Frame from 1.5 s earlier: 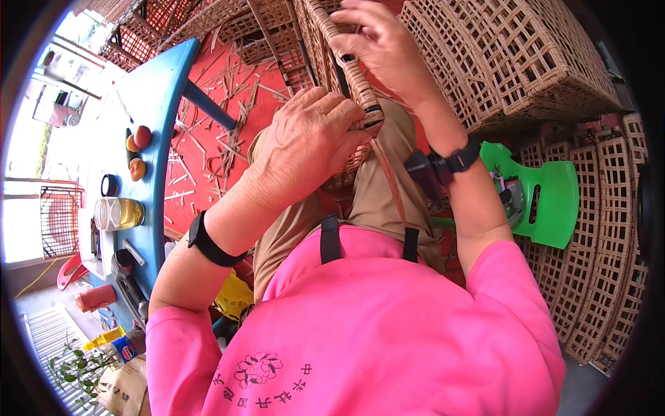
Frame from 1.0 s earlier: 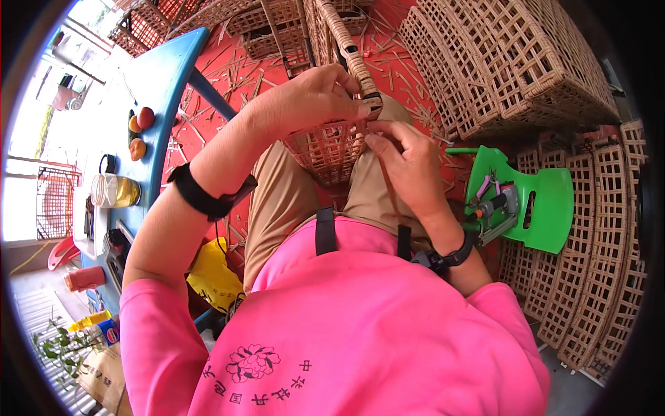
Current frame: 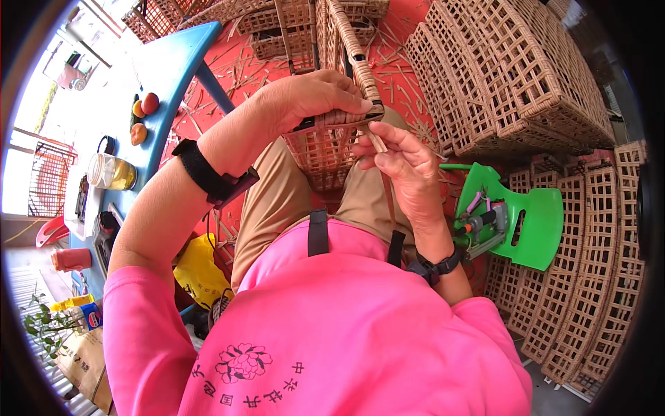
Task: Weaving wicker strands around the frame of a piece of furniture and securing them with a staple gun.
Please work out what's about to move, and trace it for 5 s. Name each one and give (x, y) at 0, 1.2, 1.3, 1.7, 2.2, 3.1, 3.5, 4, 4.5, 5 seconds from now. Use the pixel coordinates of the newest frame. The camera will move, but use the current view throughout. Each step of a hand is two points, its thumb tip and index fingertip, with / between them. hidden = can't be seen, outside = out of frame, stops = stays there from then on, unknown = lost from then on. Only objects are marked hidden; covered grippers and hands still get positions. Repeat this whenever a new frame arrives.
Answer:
woven wicker furniture frame: (335, 50) (337, 47) (337, 49) (335, 49) (332, 48) (330, 48) (334, 49) (336, 44) (352, 49) (355, 51)
loose wicker strand: (387, 182) (374, 138) (372, 144) (370, 180) (379, 169) (378, 157) (380, 152) (383, 154) (384, 149) (395, 155)
left hand: (369, 106)/(361, 110) (372, 108)/(363, 109) (370, 105)/(362, 107) (370, 108)/(362, 109) (374, 105)/(365, 110) (362, 95)/(368, 105) (360, 99)/(366, 105) (368, 106)/(363, 108) (358, 96)/(358, 97) (359, 107)/(357, 105)
right hand: (380, 149)/(372, 126) (371, 124)/(371, 130) (371, 122)/(369, 129) (365, 135)/(371, 132) (382, 123)/(395, 109) (381, 83)/(385, 82) (387, 85)/(391, 85) (366, 82)/(367, 80) (383, 86)/(378, 79) (363, 126)/(384, 92)

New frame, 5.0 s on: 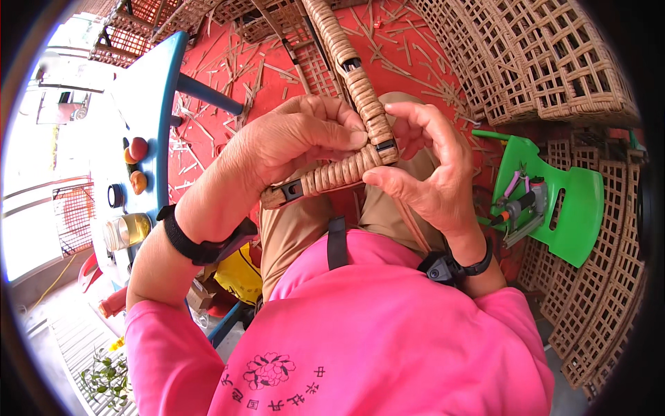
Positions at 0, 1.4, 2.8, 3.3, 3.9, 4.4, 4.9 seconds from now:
woven wicker furniture frame: (339, 54) (319, 63) (305, 66) (290, 33) (266, 19) (269, 30) (296, 49)
loose wicker strand: (410, 224) (393, 208) (393, 203) (402, 181) (406, 166) (400, 175) (396, 169)
left hand: (361, 137)/(359, 132) (355, 174)/(353, 157) (368, 174)/(369, 153) (377, 163)/(377, 142) (385, 168)/(371, 147) (380, 180)/(369, 155) (368, 165)/(363, 134)
right hand: (369, 174)/(393, 114) (406, 167)/(395, 182) (403, 179)/(402, 194) (413, 176)/(412, 186) (414, 155)/(405, 165) (409, 168)/(402, 182) (408, 158)/(400, 176)

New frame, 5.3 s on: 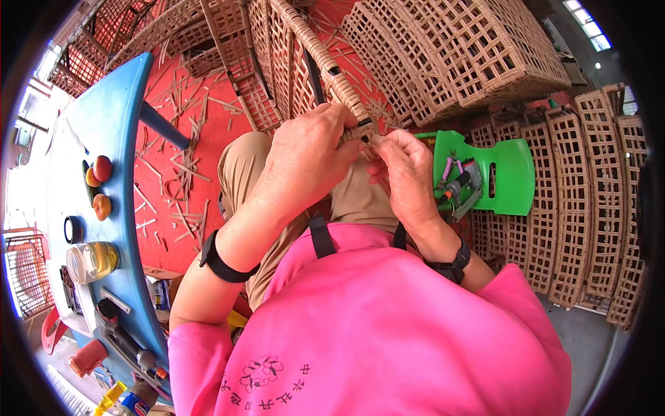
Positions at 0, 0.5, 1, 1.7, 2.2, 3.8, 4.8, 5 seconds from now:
woven wicker furniture frame: (295, 62) (292, 67) (293, 67) (290, 72) (289, 75) (293, 74) (307, 53) (309, 45)
loose wicker strand: (369, 151) (368, 151) (369, 148) (372, 148) (372, 148) (368, 148) (379, 181) (376, 175)
left hand: (355, 145)/(344, 125) (353, 145)/(346, 125) (352, 142)/(346, 123) (355, 142)/(346, 126) (355, 142)/(346, 125) (354, 142)/(346, 123) (353, 114)/(353, 104) (355, 112)/(354, 106)
right hand: (378, 138)/(375, 154) (377, 137)/(375, 152) (377, 130)/(373, 149) (383, 136)/(382, 154) (380, 133)/(379, 152) (374, 133)/(374, 145) (362, 136)/(371, 134) (361, 138)/(371, 131)

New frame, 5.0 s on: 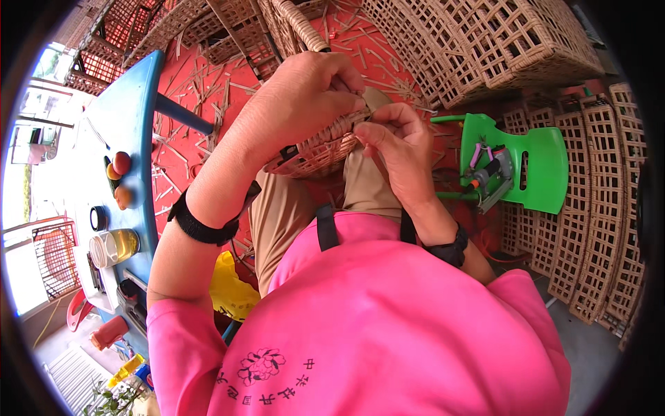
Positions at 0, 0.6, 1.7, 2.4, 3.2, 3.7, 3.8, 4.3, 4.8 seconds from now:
woven wicker furniture frame: (291, 31) (298, 29) (308, 51) (314, 74) (329, 67) (306, 47) (308, 45) (338, 62) (319, 53)
loose wicker strand: (378, 166) (384, 163) (383, 157) (380, 123) (387, 137) (391, 167) (394, 168) (388, 170) (388, 170)
left hand: (349, 99)/(349, 91) (358, 94)/(357, 82) (353, 131)/(340, 137) (339, 143)/(339, 128) (365, 119)/(353, 126) (354, 111)/(348, 109) (352, 107)/(343, 112) (331, 102)/(322, 109) (348, 97)/(340, 110)
right hand: (360, 127)/(373, 118) (354, 107)/(355, 98) (347, 87)/(353, 88) (375, 94)/(370, 92) (362, 77)/(362, 81) (344, 74)/(343, 76) (355, 75)/(351, 70) (467, 153)/(483, 150) (475, 159)/(485, 169)

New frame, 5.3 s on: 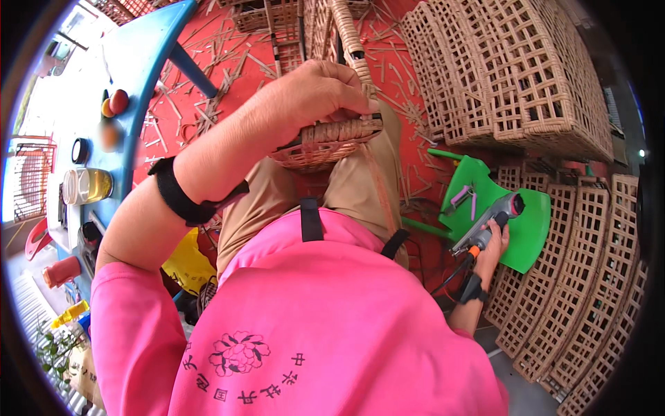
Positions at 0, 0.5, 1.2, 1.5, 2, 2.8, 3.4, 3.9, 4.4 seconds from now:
woven wicker furniture frame: (324, 44) (310, 38) (301, 51) (301, 51) (300, 50) (297, 51) (296, 49) (298, 50) (308, 41)
gray pneumatic staple gun: (492, 220) (494, 197) (471, 190) (470, 192) (462, 194) (461, 196) (460, 184) (448, 162) (460, 183)
left hand: (371, 109)/(353, 113) (374, 109)/(359, 108) (378, 107)/(367, 105) (383, 109)/(364, 108) (384, 107)/(363, 107) (382, 106)/(365, 107) (381, 105)/(366, 106) (383, 102)/(365, 105) (376, 102)/(348, 108)
right hand: (492, 223)/(505, 221) (470, 262)/(482, 225) (443, 256)/(458, 219) (443, 257)/(457, 219) (430, 260)/(449, 230) (422, 259)/(439, 258) (428, 251)/(442, 234) (420, 245)/(430, 194) (440, 260)/(450, 208)

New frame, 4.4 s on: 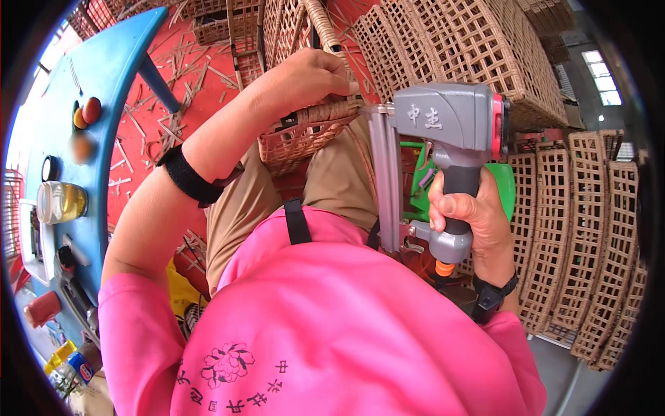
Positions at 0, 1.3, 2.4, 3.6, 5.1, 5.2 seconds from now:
woven wicker furniture frame: (293, 36) (325, 2) (334, 4) outside (331, 10) (336, 9)
gray pneumatic staple gun: (442, 140) (472, 195) (466, 192) stops
purple-handled snips: (426, 179) (426, 179) hidden (446, 177) (464, 160) (477, 151)
left hand: (355, 88)/(330, 95) (340, 116)/(305, 108) (343, 118)/(311, 110) (346, 119)/(314, 111) (343, 119)/(317, 110) (343, 105)/(323, 95)
right hand: (441, 204)/(435, 166) (434, 200)/(449, 198) (417, 178)/(423, 175) (432, 180)/(436, 177) (449, 166)/(455, 163) (459, 160)/(461, 159)

